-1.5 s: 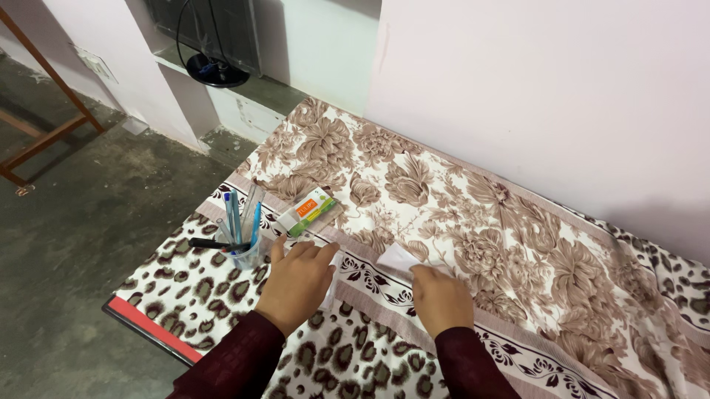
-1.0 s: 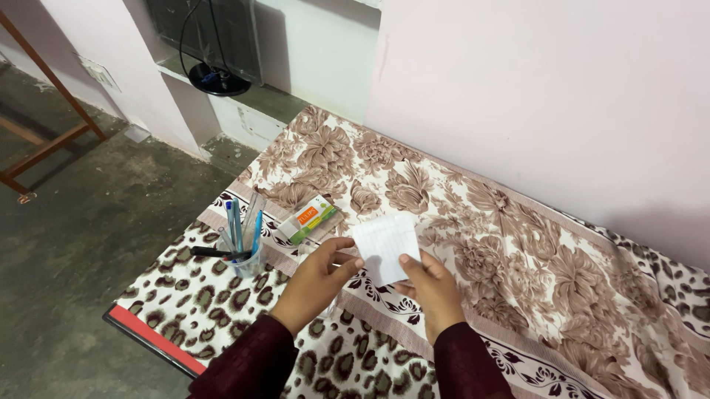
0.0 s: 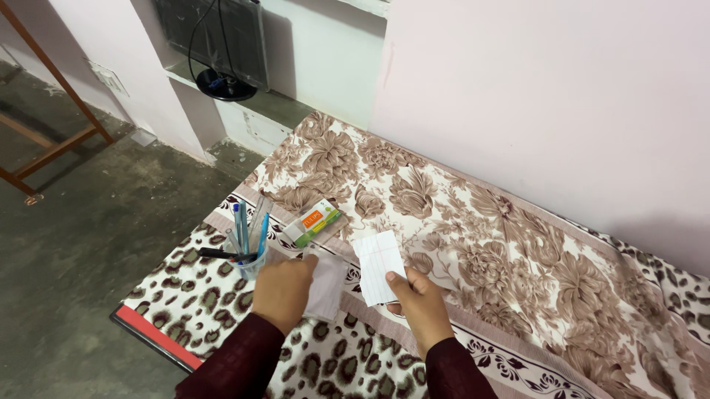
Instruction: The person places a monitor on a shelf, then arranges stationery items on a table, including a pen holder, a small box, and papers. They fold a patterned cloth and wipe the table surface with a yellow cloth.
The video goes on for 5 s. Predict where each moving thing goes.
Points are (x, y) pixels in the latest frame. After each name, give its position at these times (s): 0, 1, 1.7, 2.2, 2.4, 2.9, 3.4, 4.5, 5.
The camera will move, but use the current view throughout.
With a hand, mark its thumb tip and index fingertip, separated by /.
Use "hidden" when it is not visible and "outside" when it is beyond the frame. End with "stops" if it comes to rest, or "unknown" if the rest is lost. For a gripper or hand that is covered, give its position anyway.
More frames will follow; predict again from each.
clear plastic box with orange and green label: (314, 223) (314, 223) (314, 223) (314, 223) (322, 215) (325, 196) (330, 247) (350, 261) (391, 270)
white lined paper slip: (379, 266) (360, 266) (325, 282) (322, 285) (322, 285) (322, 285) hidden hidden hidden
small stack of white papers: (323, 310) (323, 310) (323, 310) (323, 310) (323, 310) (323, 310) (323, 310) (363, 272) (406, 286)
left hand: (306, 277)/(310, 266) (342, 270)/(330, 243) (300, 272)/(304, 253) (312, 252)/(318, 246) (319, 230)/(308, 211) (339, 224)/(307, 189) (346, 271)/(306, 229) (350, 297)/(338, 239) (403, 303)/(385, 223)
right hand: (391, 275)/(383, 279) (378, 274)/(364, 276) (373, 285)/(358, 287) (395, 249)/(380, 250) (395, 235)/(381, 237) (397, 246)/(382, 245) (390, 260)/(377, 259) (383, 273)/(372, 271) (407, 252)/(402, 248)

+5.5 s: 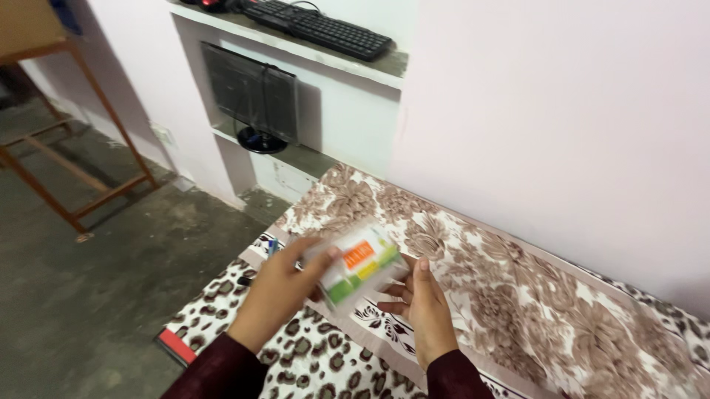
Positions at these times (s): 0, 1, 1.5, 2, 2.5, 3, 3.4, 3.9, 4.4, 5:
clear plastic box with orange and green label: (358, 264) (25, 250) outside outside outside outside outside outside outside outside
clear plastic cup of pens: (272, 248) (262, 293) (195, 261) (134, 175) (152, 85) (133, 23) outside outside outside outside
left hand: (330, 257)/(326, 246) (56, 239)/(85, 247) outside outside outside outside outside outside outside outside
right hand: (423, 259)/(396, 257) (278, 307)/(290, 290) (219, 276)/(241, 260) (162, 190)/(187, 178) (174, 104)/(194, 99) (160, 45)/(183, 44) outside outside outside outside

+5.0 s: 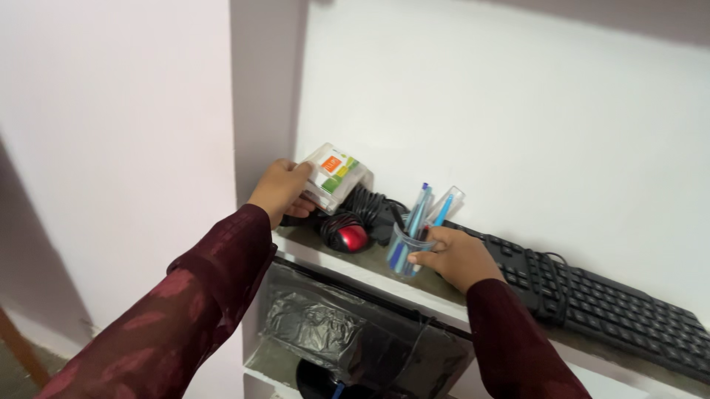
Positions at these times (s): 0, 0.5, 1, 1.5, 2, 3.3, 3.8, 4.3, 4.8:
clear plastic box with orange and green label: (334, 176) (337, 173) (334, 171) (335, 171) (344, 203) (344, 203) (344, 203) hidden hidden
clear plastic cup of pens: (408, 252) (407, 253) (407, 250) (407, 249) (411, 248) (443, 241) stops
left hand: (308, 164)/(305, 174) (311, 165)/(302, 170) (311, 165)/(286, 157) (310, 166)/(290, 157) (302, 166)/(282, 149) (365, 280)/(357, 248) (547, 389)/(537, 337) outside outside
right hand: (411, 260)/(425, 256) (406, 263)/(420, 262) (407, 259)/(425, 262) (406, 257)/(427, 259) (412, 255)/(443, 219) (527, 353)/(546, 302) outside unknown

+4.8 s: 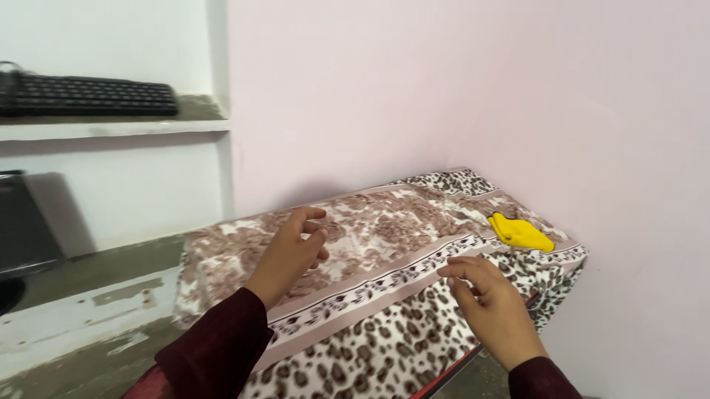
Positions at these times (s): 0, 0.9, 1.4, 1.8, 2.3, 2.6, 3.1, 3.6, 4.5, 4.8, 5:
yellow cloth with black trim: (520, 233) (520, 233) (520, 233) (520, 233) (501, 235) (508, 229) (533, 211) (509, 222) (449, 366) (322, 342) (215, 299)
left hand: (323, 233)/(324, 217) (402, 216)/(398, 211) (422, 213)/(413, 208) (441, 207)/(433, 203) (452, 208)/(443, 204) (467, 214)/(455, 210) (506, 218)/(491, 212) (509, 236)/(472, 224) (394, 361)/(364, 333) (267, 329)/(246, 304) (140, 300)/(128, 271)
right hand: (455, 285)/(444, 272) (496, 234)/(489, 229) (510, 223)/(504, 219) (521, 245)/(516, 238) (502, 256)/(490, 241) (509, 242)/(501, 234) (528, 200)/(517, 199) (492, 207)/(477, 207) (428, 355)/(362, 353) (301, 332)/(236, 300) (212, 257)/(154, 228)

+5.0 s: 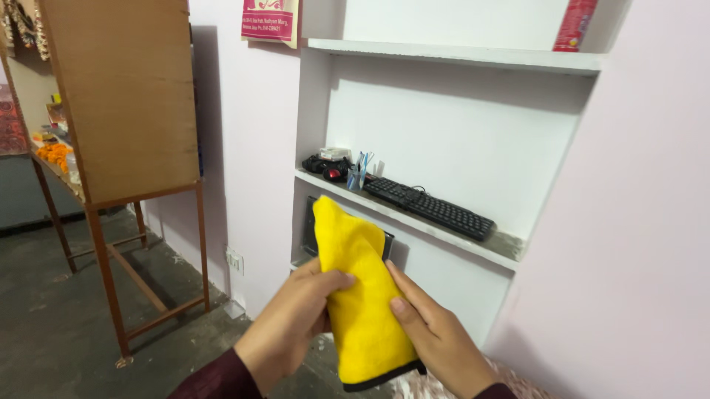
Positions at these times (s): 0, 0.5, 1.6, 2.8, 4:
yellow cloth with black trim: (362, 296) (368, 205) (417, 199) (436, 198) (436, 198)
left hand: (346, 275)/(359, 269) (343, 164)/(354, 171) (397, 184)/(405, 191) (404, 275)/(419, 286) outside
right hand: (397, 301)/(391, 270) (420, 277)/(426, 261) (413, 222)/(428, 212) (441, 325)/(448, 317) outside

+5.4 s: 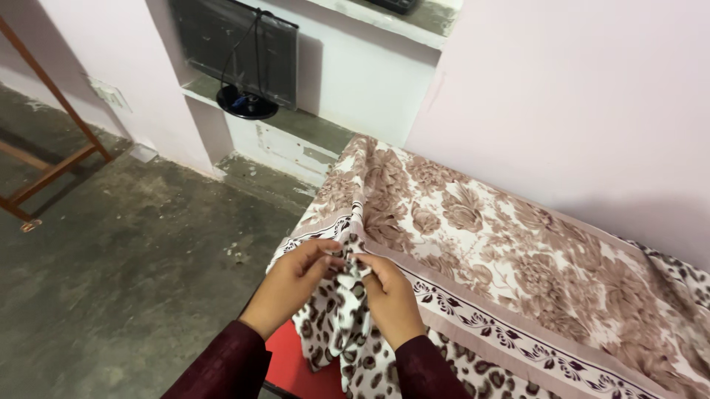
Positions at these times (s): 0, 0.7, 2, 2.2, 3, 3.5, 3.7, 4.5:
floral and leopard print tablecloth: (499, 288) (541, 306) (562, 309) (558, 311) (556, 318) (567, 322) stops
left hand: (329, 263)/(341, 247) (367, 232)/(334, 219) (414, 260)/(396, 275) (388, 224)/(391, 242) (331, 190)/(330, 192) (416, 243)/(424, 249) (407, 244)/(425, 243) (368, 193)/(371, 188)
right hand: (366, 279)/(356, 260) (432, 294)/(435, 302) (389, 290)/(403, 226) (414, 277)/(414, 241) (452, 310)/(459, 252) (425, 284)/(415, 272) (433, 286)/(424, 259) (471, 298)/(471, 267)

